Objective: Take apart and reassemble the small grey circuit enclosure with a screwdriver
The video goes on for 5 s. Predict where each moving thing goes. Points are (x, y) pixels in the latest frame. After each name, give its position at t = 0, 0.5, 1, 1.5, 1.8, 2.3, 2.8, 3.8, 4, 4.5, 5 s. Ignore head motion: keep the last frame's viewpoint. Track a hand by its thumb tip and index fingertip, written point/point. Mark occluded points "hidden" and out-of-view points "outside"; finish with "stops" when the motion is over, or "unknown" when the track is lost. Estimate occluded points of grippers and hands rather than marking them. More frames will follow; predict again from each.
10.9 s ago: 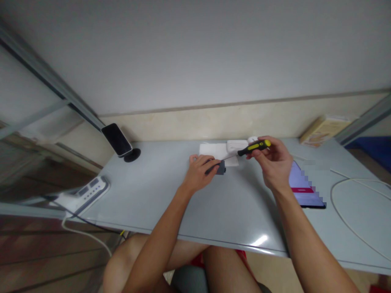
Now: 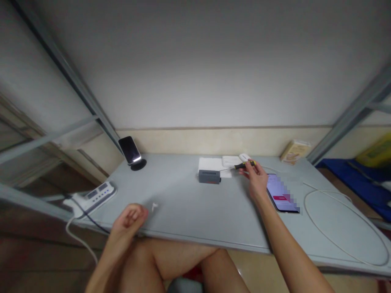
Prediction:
black and yellow screwdriver: (239, 167) (243, 180) (240, 186) (246, 191) (247, 195) (250, 197) (248, 197) (241, 197) (239, 197) (240, 198) (245, 190)
small grey circuit enclosure: (210, 177) (211, 177) (213, 185) (212, 185) (212, 186) (216, 190) stops
left hand: (163, 204)/(158, 206) (207, 177)/(205, 168) (205, 179)/(207, 177) (202, 179)/(205, 175) (208, 193)/(208, 179) (210, 200)/(208, 183) (207, 201)/(208, 182) (212, 200)/(214, 197) (212, 201)/(213, 198) (212, 201)/(213, 199) (202, 169)/(204, 169)
right hand: (246, 162)/(247, 159) (251, 169)/(251, 172) (245, 171)/(245, 175) (251, 181)/(256, 189) (254, 185)/(253, 189) (256, 186)/(255, 192) (253, 187)/(254, 192) (244, 191)/(244, 192) (242, 191)/(242, 194) (243, 191)/(243, 194) (249, 187)/(249, 187)

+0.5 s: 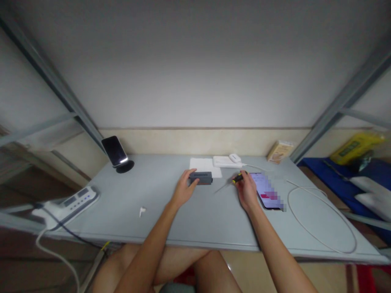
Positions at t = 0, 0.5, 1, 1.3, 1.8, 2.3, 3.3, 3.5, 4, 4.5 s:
black and yellow screwdriver: (233, 181) (230, 187) (236, 191) (236, 195) (239, 197) (237, 197) (231, 197) (229, 198) (229, 198) (235, 190)
small grey circuit enclosure: (201, 178) (203, 186) (203, 186) (202, 188) (206, 191) stops
left hand: (197, 178)/(195, 169) (196, 181)/(198, 178) (193, 180)/(196, 177) (199, 194)/(199, 180) (200, 201)/(198, 184) (197, 202)/(198, 184) (202, 202)/(204, 198) (203, 202)/(204, 200) (202, 203)/(203, 201) (193, 170)/(195, 170)
right hand: (240, 170)/(240, 172) (234, 172)/(234, 175) (240, 181)/(244, 188) (243, 185)/(242, 189) (245, 186)/(244, 192) (242, 187)/(243, 191) (233, 191)/(233, 192) (232, 192)/(232, 194) (233, 192)/(232, 194) (238, 187)/(238, 187)

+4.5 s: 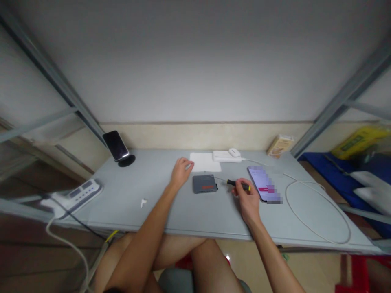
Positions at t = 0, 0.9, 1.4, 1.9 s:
black and yellow screwdriver: (233, 183) (224, 178) (222, 175) (216, 170)
left hand: (192, 164)/(194, 164) (194, 173)/(197, 174) (194, 167)/(195, 169) (197, 166)/(198, 163)
right hand: (236, 180)/(236, 180) (225, 176)/(227, 175) (223, 172)/(226, 172) (217, 168)/(219, 168)

